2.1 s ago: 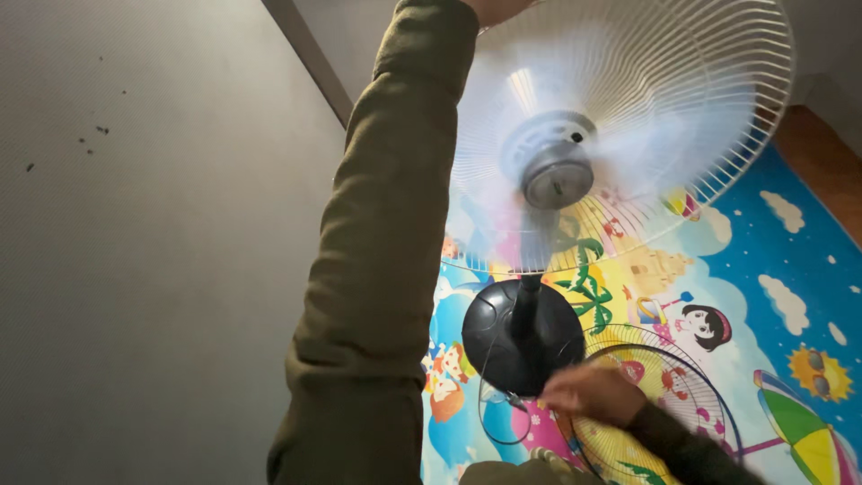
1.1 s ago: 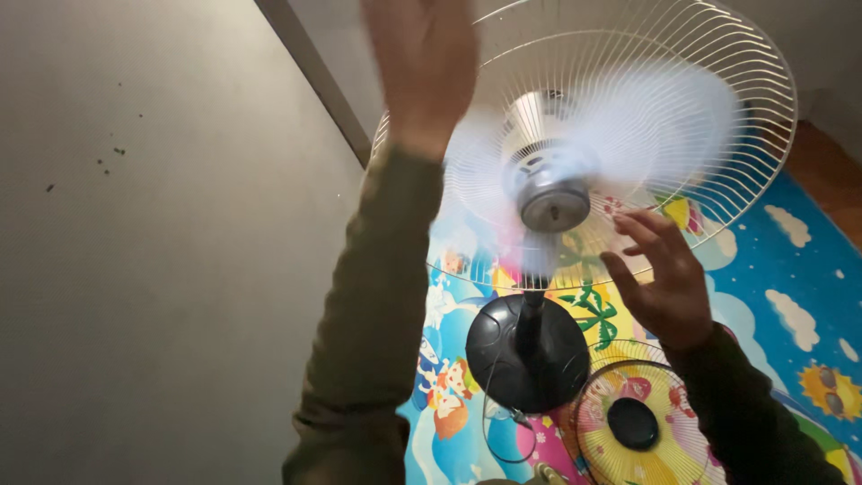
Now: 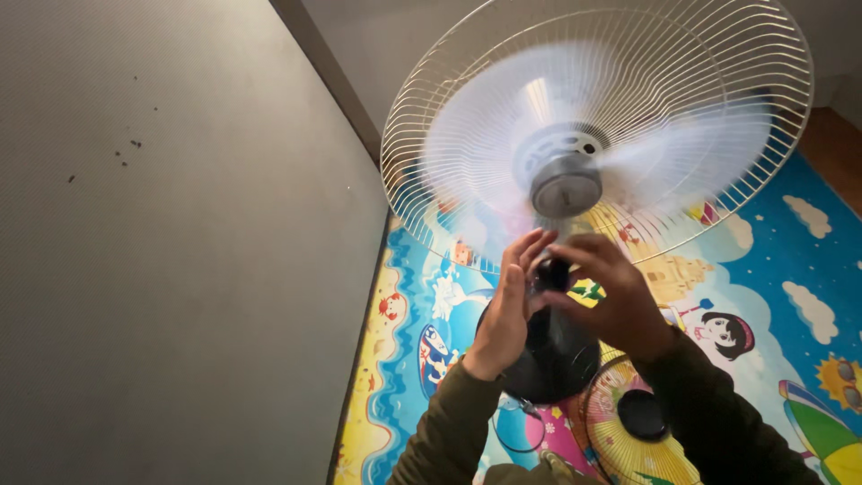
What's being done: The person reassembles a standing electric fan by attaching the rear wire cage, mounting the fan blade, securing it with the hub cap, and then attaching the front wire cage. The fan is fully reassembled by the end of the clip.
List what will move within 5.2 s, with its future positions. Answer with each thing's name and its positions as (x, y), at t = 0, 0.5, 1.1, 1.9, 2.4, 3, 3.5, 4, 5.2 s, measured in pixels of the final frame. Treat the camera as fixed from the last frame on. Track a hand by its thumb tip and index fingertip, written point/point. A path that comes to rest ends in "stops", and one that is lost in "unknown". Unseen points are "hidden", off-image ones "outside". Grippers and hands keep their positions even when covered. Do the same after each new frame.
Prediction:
small black hub cap: (551, 273) (606, 241) (606, 242) (568, 214) (576, 205) stops
left hand: (509, 269)/(537, 234) (471, 232)/(422, 214) (477, 239)/(456, 220) (471, 254)/(450, 239) stops
right hand: (550, 300)/(554, 248) (609, 253)/(617, 221) (613, 246)/(615, 219) (563, 234)/(580, 210) (565, 221)/(589, 203) (563, 217)/(583, 200) (567, 219)/(569, 204) (560, 218)/(590, 196) (570, 225)/(578, 201)

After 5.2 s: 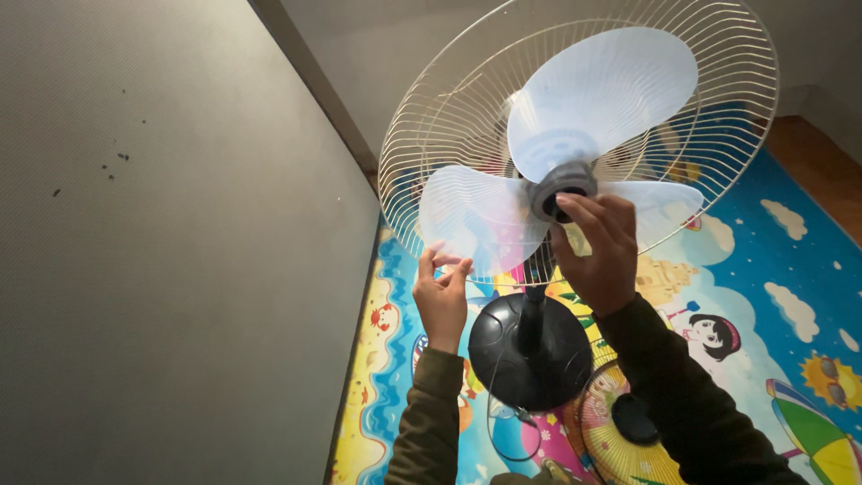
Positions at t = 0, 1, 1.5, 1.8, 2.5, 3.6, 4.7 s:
translucent three-blade fan propeller: (562, 179) (549, 176) (543, 178) stops
small black hub cap: (564, 205) (554, 198) (547, 202) (547, 204) (551, 207) (545, 205) (542, 205)
left hand: (466, 262)/(445, 244) (544, 228)/(569, 197) (550, 223)/(551, 196) (558, 221)/(545, 195) (562, 222)/(544, 201) (557, 221)/(547, 197) (553, 220)/(528, 208)
right hand: (559, 225)/(566, 201) (669, 156)/(725, 113) (668, 179)/(719, 124) (619, 279)/(653, 255) (664, 240)/(680, 212) (685, 158)/(697, 105) (700, 171)/(704, 151)

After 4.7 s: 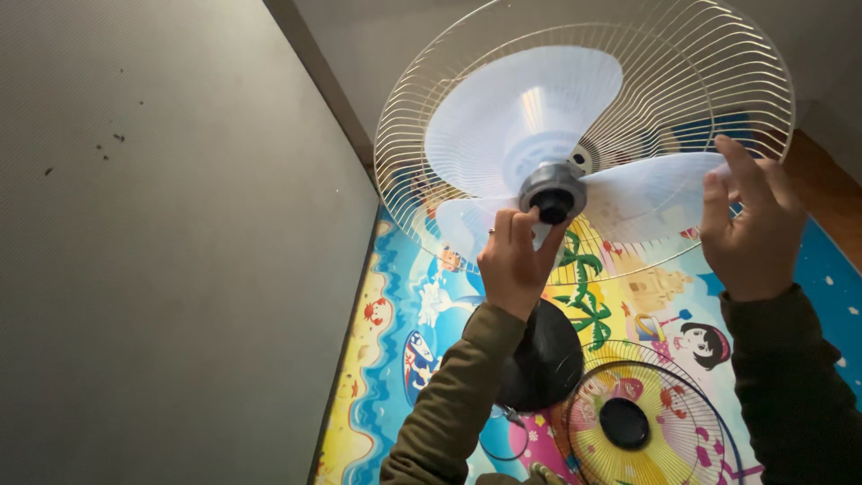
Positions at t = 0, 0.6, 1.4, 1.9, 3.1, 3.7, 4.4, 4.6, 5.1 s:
left hand: (562, 221)/(538, 207) (561, 226)/(549, 203) (563, 224)/(548, 204) (559, 227)/(550, 202) (559, 211)/(527, 229) (562, 212)/(528, 230) (390, 198)/(365, 176) (381, 194)/(385, 179) (381, 202)/(388, 189)
right hand: (715, 179)/(721, 159) (719, 195)/(720, 159) (575, 301)/(585, 274) (653, 210)/(710, 173) (646, 189)/(651, 180) (635, 224)/(635, 227) (691, 154)/(725, 103) (642, 142)/(678, 59) (663, 341)/(683, 316)

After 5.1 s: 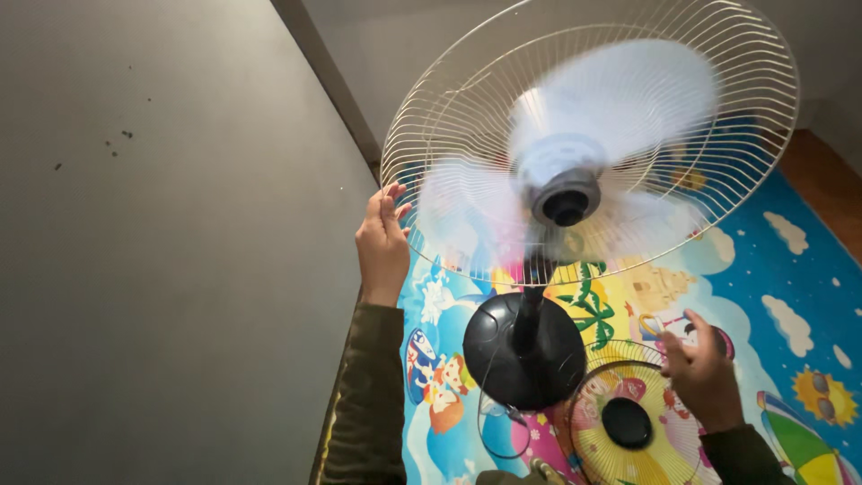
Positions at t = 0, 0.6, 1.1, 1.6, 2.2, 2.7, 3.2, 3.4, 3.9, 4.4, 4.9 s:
left hand: (387, 198)/(394, 185) (389, 200)/(397, 186) (390, 200)/(399, 187) (389, 201)/(396, 187) (387, 194)/(395, 183) (385, 208)/(371, 188) (427, 247)/(406, 216) (444, 249)/(404, 216) (471, 247)/(426, 206) (488, 340)/(462, 315) (540, 438)/(526, 417)
right hand: (665, 339)/(686, 314) (635, 261)/(662, 213) (603, 221)/(629, 181) (493, 214)/(477, 171) (632, 374)/(631, 366) (701, 294)/(715, 258) (712, 258)/(740, 218) (703, 247)/(746, 205) (683, 253)/(707, 207) (724, 414)/(718, 406) outside

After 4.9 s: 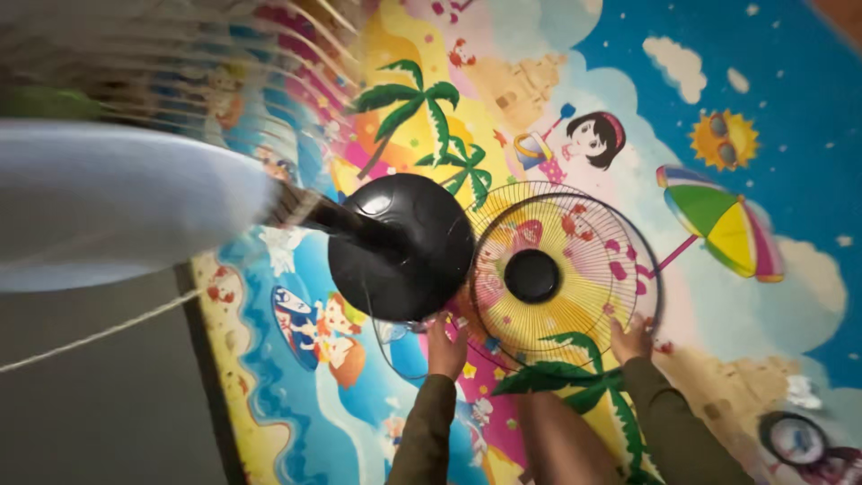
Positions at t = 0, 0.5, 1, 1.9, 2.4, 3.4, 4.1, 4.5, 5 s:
black front wire cage with N.PLUS badge: (533, 275) (517, 271) (560, 204) (543, 253) (495, 285) (472, 415) (471, 452) outside outside
left hand: (463, 317)/(443, 303) (432, 298)/(407, 285) (392, 235)/(436, 231) (397, 265)/(411, 256) (379, 362)/(385, 331) (408, 411)/(387, 378) (377, 461)/(358, 426) outside/(106, 443) outside
right hand: (600, 304)/(634, 298) (617, 276)/(614, 265) (718, 248)/(724, 239) (648, 234)/(633, 245) (627, 201)/(616, 206) (485, 441)/(470, 375) (763, 313)/(709, 280) (722, 198)/(734, 108) unknown

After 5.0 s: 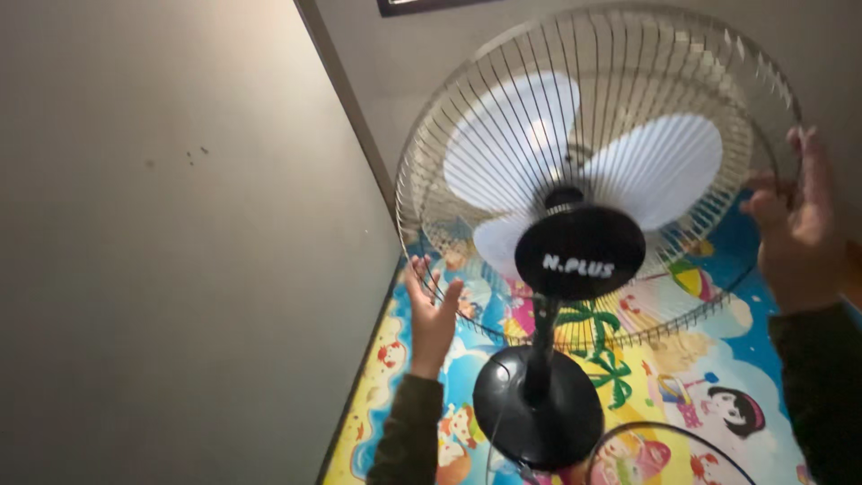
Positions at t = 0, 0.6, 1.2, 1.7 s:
black front wire cage with N.PLUS badge: (580, 245) (569, 232) (570, 235) (576, 238)
right hand: (755, 201)/(808, 142) (714, 185)/(761, 136) (720, 181)/(769, 129) (728, 187)/(778, 135)

